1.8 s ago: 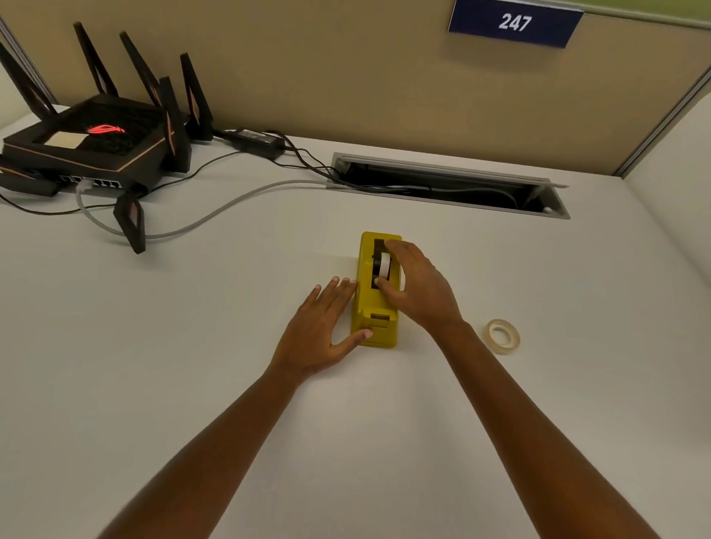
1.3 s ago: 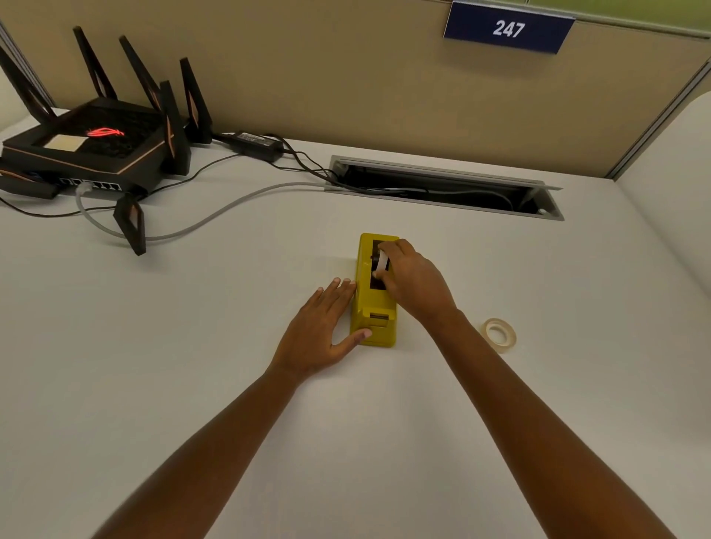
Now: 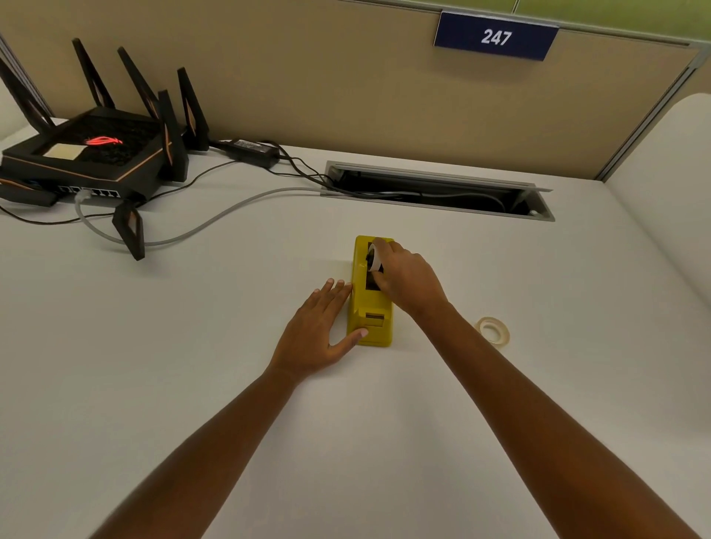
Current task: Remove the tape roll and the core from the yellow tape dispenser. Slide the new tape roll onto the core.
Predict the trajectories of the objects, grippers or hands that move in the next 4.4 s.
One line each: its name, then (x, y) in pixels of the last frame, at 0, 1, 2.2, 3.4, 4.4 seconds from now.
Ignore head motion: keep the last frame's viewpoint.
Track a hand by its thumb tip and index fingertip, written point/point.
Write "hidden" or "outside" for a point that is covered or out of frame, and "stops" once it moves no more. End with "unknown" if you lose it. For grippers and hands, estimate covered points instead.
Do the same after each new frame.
small white tape roll: (375, 259) (378, 243) (378, 277) (322, 296) (321, 300)
black dispenser core: (371, 259) (387, 249) (392, 285) (418, 285) (426, 289)
left hand: (368, 329)/(349, 281) (367, 329)/(347, 281) (386, 274)/(378, 249) (328, 299)/(308, 263) (420, 276)/(426, 280)
right hand: (371, 264)/(375, 240) (369, 257)/(381, 227) (373, 291)/(378, 254) (412, 292)/(419, 274) (424, 294)/(430, 272)

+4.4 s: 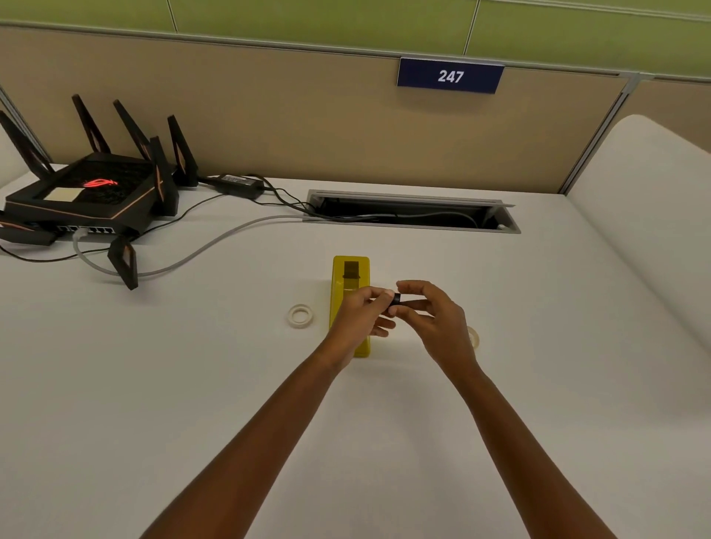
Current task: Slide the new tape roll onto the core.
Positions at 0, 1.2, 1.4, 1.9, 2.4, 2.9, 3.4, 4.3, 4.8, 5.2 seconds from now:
black dispenser core: (394, 300) (375, 301) (375, 300) (385, 304) (388, 307) stops
beige tape roll: (472, 339) (459, 338) (450, 330) (410, 313) (399, 310) stops
left hand: (388, 288)/(395, 292) (369, 289)/(374, 290) (369, 288)/(374, 290) (382, 295)/(384, 290) (390, 307)/(387, 295) (386, 306)/(385, 291) (393, 312)/(393, 297) (395, 313)/(395, 289) (391, 315)/(396, 294) (395, 311)/(394, 296)
right hand: (393, 304)/(397, 285) (455, 344)/(459, 340) (443, 327)/(445, 335) (416, 316)/(406, 314) (399, 319)/(394, 308) (393, 318)/(400, 282) (400, 306)/(395, 284) (413, 297)/(391, 293) (410, 300)/(389, 290) (402, 297)/(384, 291)

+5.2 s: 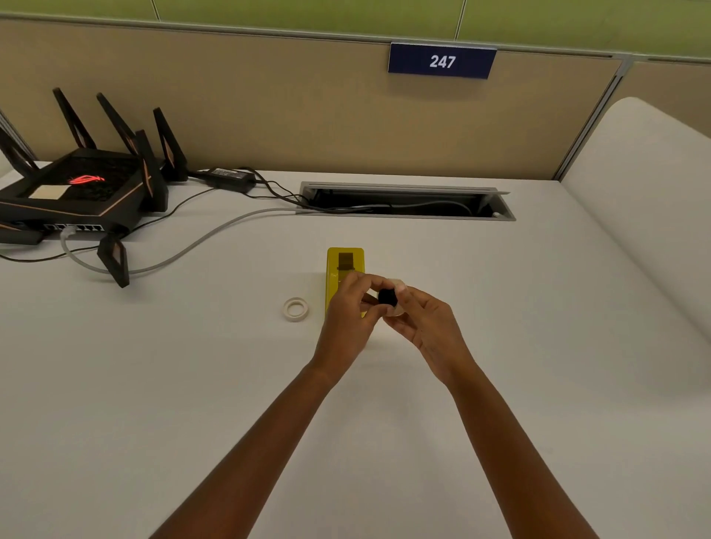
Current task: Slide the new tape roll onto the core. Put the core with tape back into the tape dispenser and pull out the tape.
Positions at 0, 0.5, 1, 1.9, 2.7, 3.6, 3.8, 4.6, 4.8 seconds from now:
black dispenser core: (387, 298) (381, 278) (351, 258) (350, 263) (343, 271) stops
beige tape roll: (393, 298) (383, 277) (353, 258) (345, 264) (346, 270) stops
left hand: (390, 301)/(389, 286) (357, 290)/(342, 266) (361, 315)/(326, 282) (363, 323)/(328, 282) (363, 320)/(328, 280) stops
right hand: (396, 287)/(379, 282) (377, 276)/(376, 270) (345, 253)/(353, 244) (337, 258)/(353, 251) (328, 265)/(348, 254) (340, 277)/(351, 263) (338, 279)/(345, 251) (351, 277)/(350, 276) (342, 279)/(346, 255)

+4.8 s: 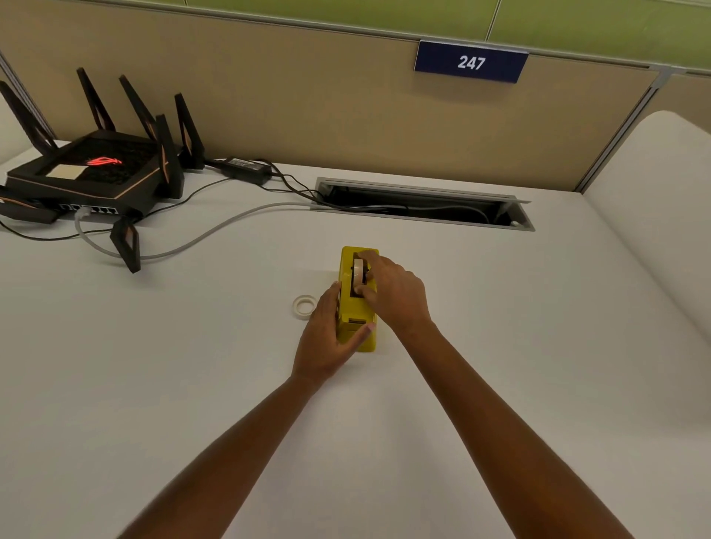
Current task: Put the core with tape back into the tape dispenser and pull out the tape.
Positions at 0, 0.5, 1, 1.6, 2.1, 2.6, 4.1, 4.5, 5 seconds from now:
left hand: (371, 320)/(346, 278) (358, 296)/(344, 262) (370, 281)/(361, 256) (364, 267)/(356, 252) (367, 286)/(357, 253) (368, 283)/(356, 254) stops
right hand: (356, 280)/(361, 255) (368, 265)/(362, 272) (364, 257)/(368, 257) (363, 258)/(372, 253) (363, 254)/(372, 253) (372, 253)/(376, 255) (360, 264)/(368, 257) (361, 273)/(364, 253) (358, 263)/(362, 266)

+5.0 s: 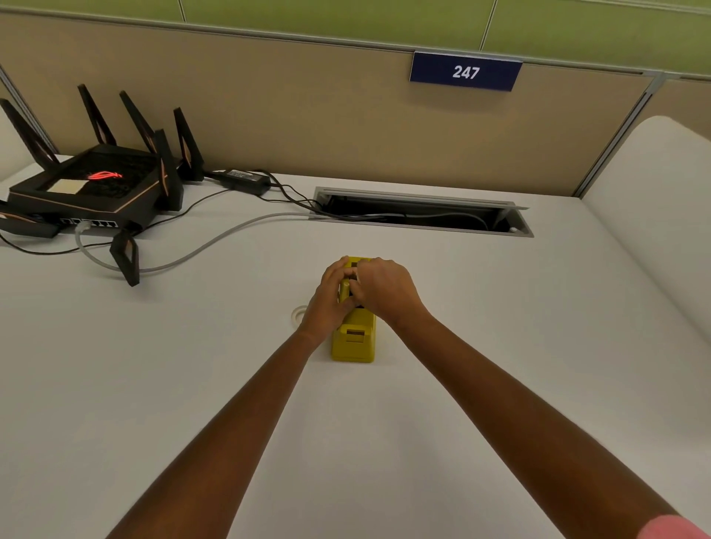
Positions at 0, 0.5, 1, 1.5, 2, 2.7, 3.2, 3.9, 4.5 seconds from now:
right hand: (355, 274)/(360, 276) (357, 276)/(366, 279) (367, 264)/(375, 276) (354, 276)/(362, 277) (359, 263)/(362, 271) (359, 278)/(360, 273) (363, 273)/(361, 272) (355, 274)/(362, 272) (353, 284)/(358, 264)

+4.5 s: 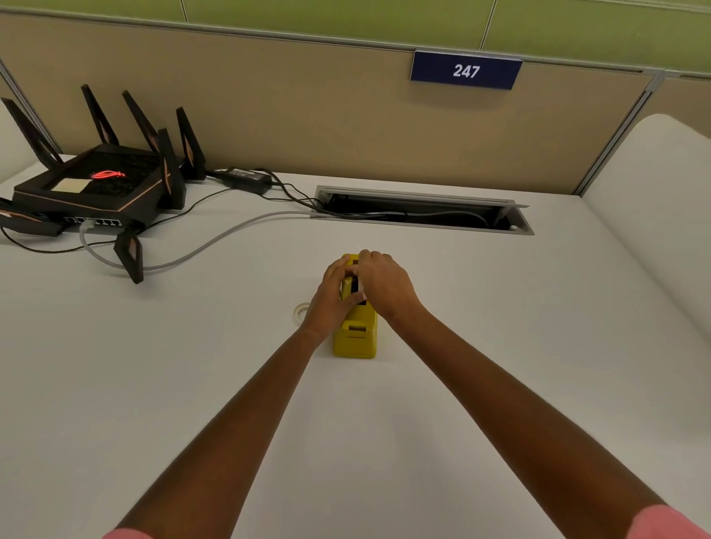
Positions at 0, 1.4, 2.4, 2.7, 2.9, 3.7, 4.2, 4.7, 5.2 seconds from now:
right hand: (355, 281)/(360, 261) (364, 279)/(363, 271) (365, 276)/(363, 272) (365, 269)/(363, 268) (364, 270)/(364, 269) (361, 272)/(365, 268) (360, 268)/(362, 266) (359, 267)/(363, 266) (360, 260)/(362, 262)

